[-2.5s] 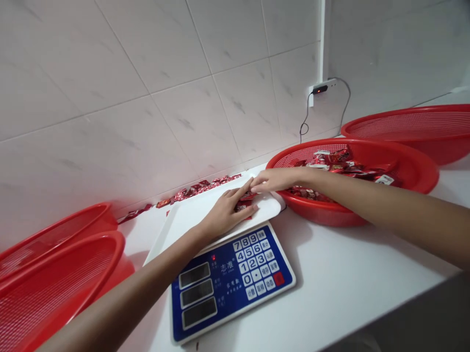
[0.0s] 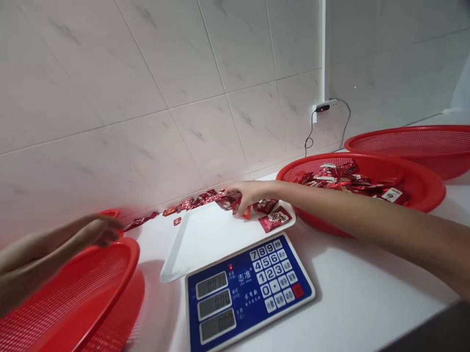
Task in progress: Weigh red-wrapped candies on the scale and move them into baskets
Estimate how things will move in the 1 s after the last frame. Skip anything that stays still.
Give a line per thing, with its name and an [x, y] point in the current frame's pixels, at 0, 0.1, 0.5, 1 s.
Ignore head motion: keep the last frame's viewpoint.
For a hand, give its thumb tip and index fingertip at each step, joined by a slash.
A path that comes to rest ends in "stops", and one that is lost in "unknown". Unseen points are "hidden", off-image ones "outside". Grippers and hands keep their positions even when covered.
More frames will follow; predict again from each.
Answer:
handful of red candies: [236, 203] [243, 195] [274, 170] [308, 163]
red candy with white label: [275, 220] [275, 220] [274, 212] [263, 202]
right hand: [243, 217]/[220, 198] [241, 208]/[226, 190] [264, 172]/[262, 164] [306, 174]/[299, 163]

